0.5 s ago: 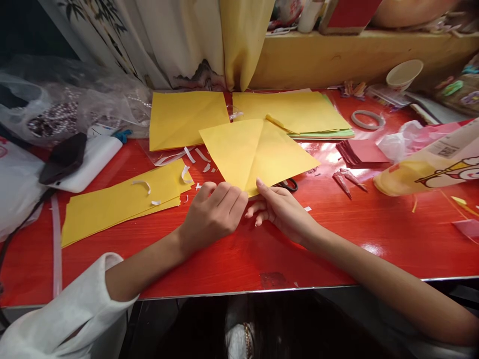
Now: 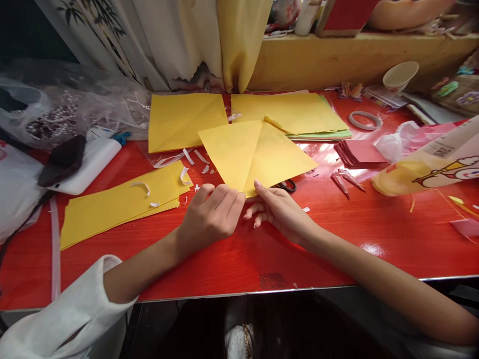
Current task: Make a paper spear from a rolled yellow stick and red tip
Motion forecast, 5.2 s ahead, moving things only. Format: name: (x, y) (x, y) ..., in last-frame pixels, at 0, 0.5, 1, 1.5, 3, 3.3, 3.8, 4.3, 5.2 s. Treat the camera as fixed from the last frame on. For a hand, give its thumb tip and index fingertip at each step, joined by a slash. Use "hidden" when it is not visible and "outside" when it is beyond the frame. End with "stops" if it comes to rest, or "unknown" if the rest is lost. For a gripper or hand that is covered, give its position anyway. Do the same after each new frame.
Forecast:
right hand: (254, 182)/(241, 199) (256, 182)/(242, 199) (255, 183)/(246, 203) (254, 184)/(242, 204) (248, 194)/(242, 211) (248, 193)/(242, 210) (247, 192)/(238, 206) (249, 191)/(242, 206) (250, 190)/(249, 207)

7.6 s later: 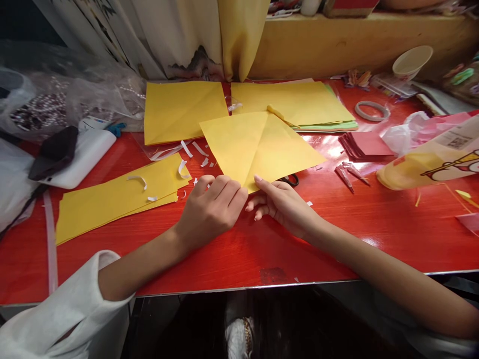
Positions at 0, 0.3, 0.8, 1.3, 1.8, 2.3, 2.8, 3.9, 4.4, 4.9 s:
right hand: (255, 177)/(256, 196) (255, 178)/(257, 197) (254, 179)/(248, 199) (249, 185)/(241, 205) (247, 188)/(243, 205) (247, 186)/(239, 204) (249, 184)/(238, 201) (250, 185)/(247, 203) (251, 184)/(246, 202) (249, 184)/(238, 202)

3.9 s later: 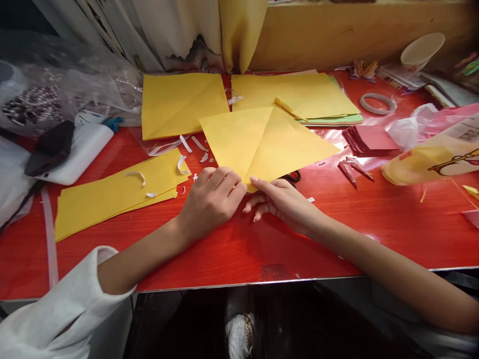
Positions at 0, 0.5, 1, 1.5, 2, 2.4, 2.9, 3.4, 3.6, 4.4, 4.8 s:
right hand: (251, 180)/(248, 199) (252, 179)/(246, 198) (250, 179)/(239, 198) (252, 178)/(245, 196) (257, 173)/(252, 193) (256, 172)/(242, 189) (252, 177)/(241, 197) (253, 175)/(244, 194) (255, 174)/(244, 192) (256, 172)/(242, 188) (249, 181)/(237, 200)

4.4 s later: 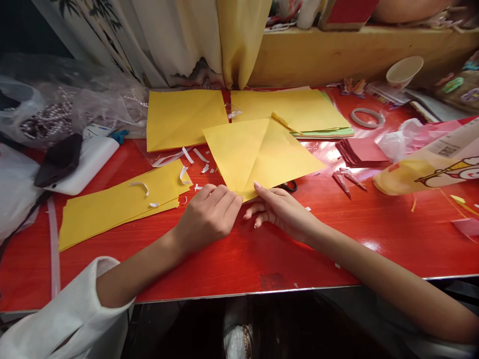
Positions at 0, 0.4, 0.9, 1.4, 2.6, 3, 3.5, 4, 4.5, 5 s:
creased square yellow paper sheet: (258, 156) (258, 156) (261, 156) (261, 159) (255, 158) (250, 158) stops
left hand: (236, 204)/(237, 200) (236, 204)/(238, 199) (239, 207)/(239, 200) (234, 201)/(234, 202) (236, 204)/(241, 200) (235, 205)/(243, 196) (235, 203)/(245, 190) (236, 205)/(244, 202) (236, 205)/(238, 202) (235, 205)/(236, 201)
right hand: (255, 184)/(241, 199) (248, 192)/(237, 211) (249, 194)/(243, 210) (246, 196)/(240, 210) (245, 196)/(237, 209) (246, 194)/(236, 209) (250, 205)/(263, 213) (251, 204)/(251, 201) stops

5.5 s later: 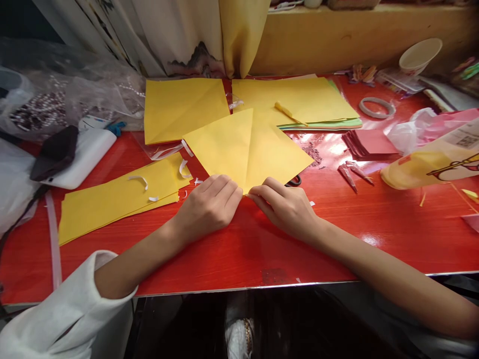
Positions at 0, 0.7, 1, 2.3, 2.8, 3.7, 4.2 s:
right hand: (254, 196)/(254, 196) (254, 198)/(256, 200) (261, 194)/(259, 202) (253, 197)/(258, 199) (257, 195)/(263, 203) stops

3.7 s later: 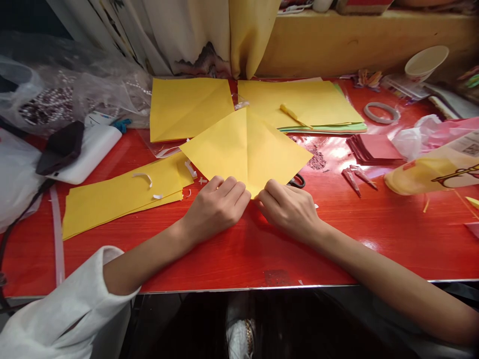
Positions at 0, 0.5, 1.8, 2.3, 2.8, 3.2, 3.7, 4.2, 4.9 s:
creased square yellow paper sheet: (247, 151) (246, 151) (257, 149) (257, 150) (257, 148) (256, 149) (251, 149) stops

